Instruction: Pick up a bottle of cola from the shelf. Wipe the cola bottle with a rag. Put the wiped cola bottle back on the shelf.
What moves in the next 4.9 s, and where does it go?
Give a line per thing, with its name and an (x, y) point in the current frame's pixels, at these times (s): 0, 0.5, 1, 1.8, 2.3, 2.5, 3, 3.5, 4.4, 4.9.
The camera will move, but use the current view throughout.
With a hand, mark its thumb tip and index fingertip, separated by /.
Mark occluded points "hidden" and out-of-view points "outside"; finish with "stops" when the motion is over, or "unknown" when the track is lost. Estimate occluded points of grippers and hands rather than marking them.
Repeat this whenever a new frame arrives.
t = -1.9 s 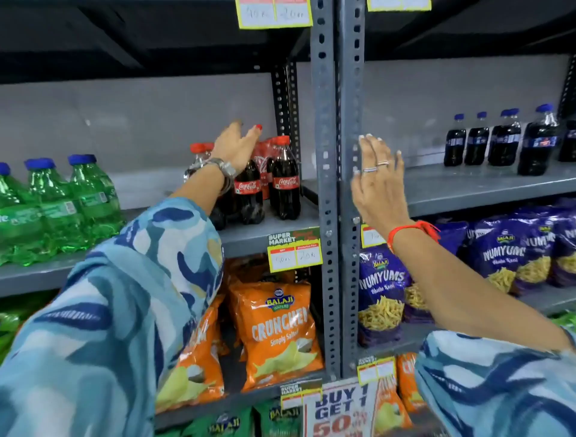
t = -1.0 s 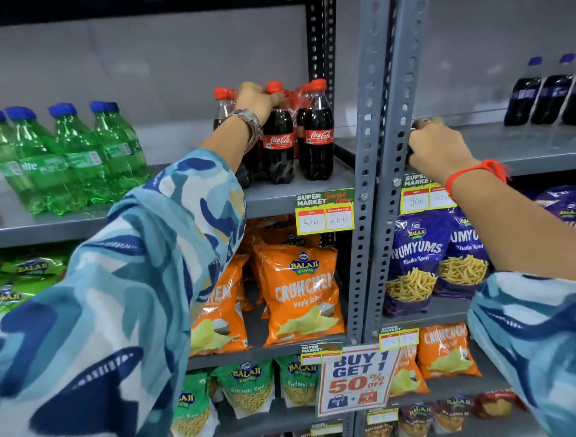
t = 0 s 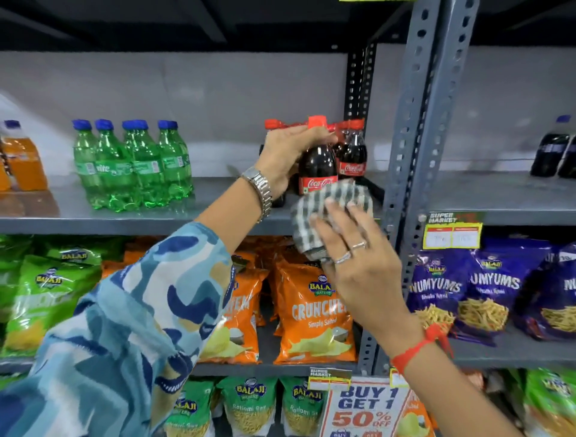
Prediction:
red-capped Coca-Cola bottle: (319, 174) (301, 167) (298, 185) (279, 191) (280, 199) (276, 203) (281, 203) (272, 210) (316, 156) (317, 166)
checkered rag: (328, 216) (311, 221) (307, 232) (312, 230) (296, 244) (286, 287) (288, 250) (301, 270) (316, 219) (319, 228)
left hand: (329, 136)/(333, 141) (309, 119)/(315, 126) (309, 141)/(309, 145) (285, 148)/(292, 147) (289, 155)/(294, 154) (282, 157)/(287, 156) (290, 158)/(297, 159) (277, 155)/(287, 160) (336, 113)/(329, 117) (335, 127)/(322, 126)
right hand: (331, 244)/(320, 215) (310, 245)/(301, 213) (316, 239)/(291, 233) (329, 244)/(304, 212) (316, 269)/(287, 240) (306, 296)/(279, 269) (305, 271)/(281, 243) (320, 285)/(290, 252) (334, 239)/(317, 208) (338, 247)/(320, 218)

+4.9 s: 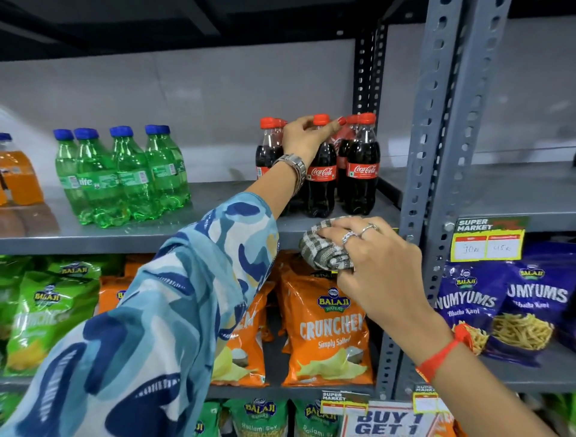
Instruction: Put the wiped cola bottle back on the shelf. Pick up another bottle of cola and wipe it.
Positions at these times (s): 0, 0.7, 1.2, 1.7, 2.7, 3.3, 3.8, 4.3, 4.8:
red-capped Coca-Cola bottle: (268, 159) (268, 159) (262, 165) (225, 206) (181, 296) (178, 288) (187, 295) (227, 265) (250, 254)
checkered rag: (324, 245) (312, 250) (308, 252) (283, 261) (242, 303) (252, 339) (252, 355) (258, 309) (272, 314)
left hand: (341, 123)/(327, 122) (272, 103)/(264, 107) (288, 136)/(293, 141) (279, 151)/(287, 160) (262, 201)/(262, 209) (239, 197)/(252, 202) (244, 209)/(260, 206) (258, 204)/(270, 206) (266, 187)/(289, 204)
right hand: (347, 268)/(325, 232) (338, 269)/(311, 237) (334, 274)/(308, 240) (315, 273)/(278, 238) (235, 335)/(234, 331) (269, 396)/(243, 365) (281, 377)/(236, 329) (279, 364)/(245, 315) (279, 362)/(255, 332)

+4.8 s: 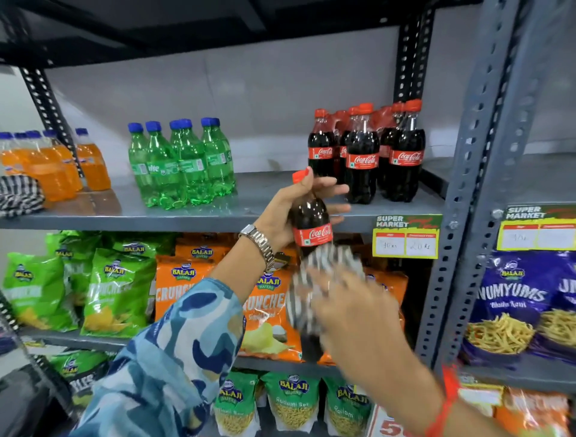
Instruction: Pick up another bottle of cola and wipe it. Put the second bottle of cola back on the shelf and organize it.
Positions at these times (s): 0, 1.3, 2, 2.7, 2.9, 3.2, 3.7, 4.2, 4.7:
red-capped Coca-Cola bottle: (311, 227) (316, 154) (318, 156) (318, 158) (319, 158) (325, 163) stops
checkered rag: (321, 287) (328, 242) (328, 229) (327, 211) (328, 212) (338, 212) (449, 209) (558, 145) (521, 168)
left hand: (316, 172)/(337, 188) (335, 112)/(338, 130) (335, 121)/(346, 127) (325, 125)/(333, 122) (325, 127)/(328, 119) (324, 112)/(316, 102) (345, 93)/(336, 69) (362, 112)/(346, 77) (351, 117)/(334, 84)
right hand: (328, 329)/(305, 301) (345, 268)/(318, 245) (350, 241)/(320, 226) (349, 230)/(326, 207) (352, 230)/(329, 206) (363, 232)/(340, 207) (481, 239)/(451, 197) outside/(565, 129) (528, 192)/(523, 178)

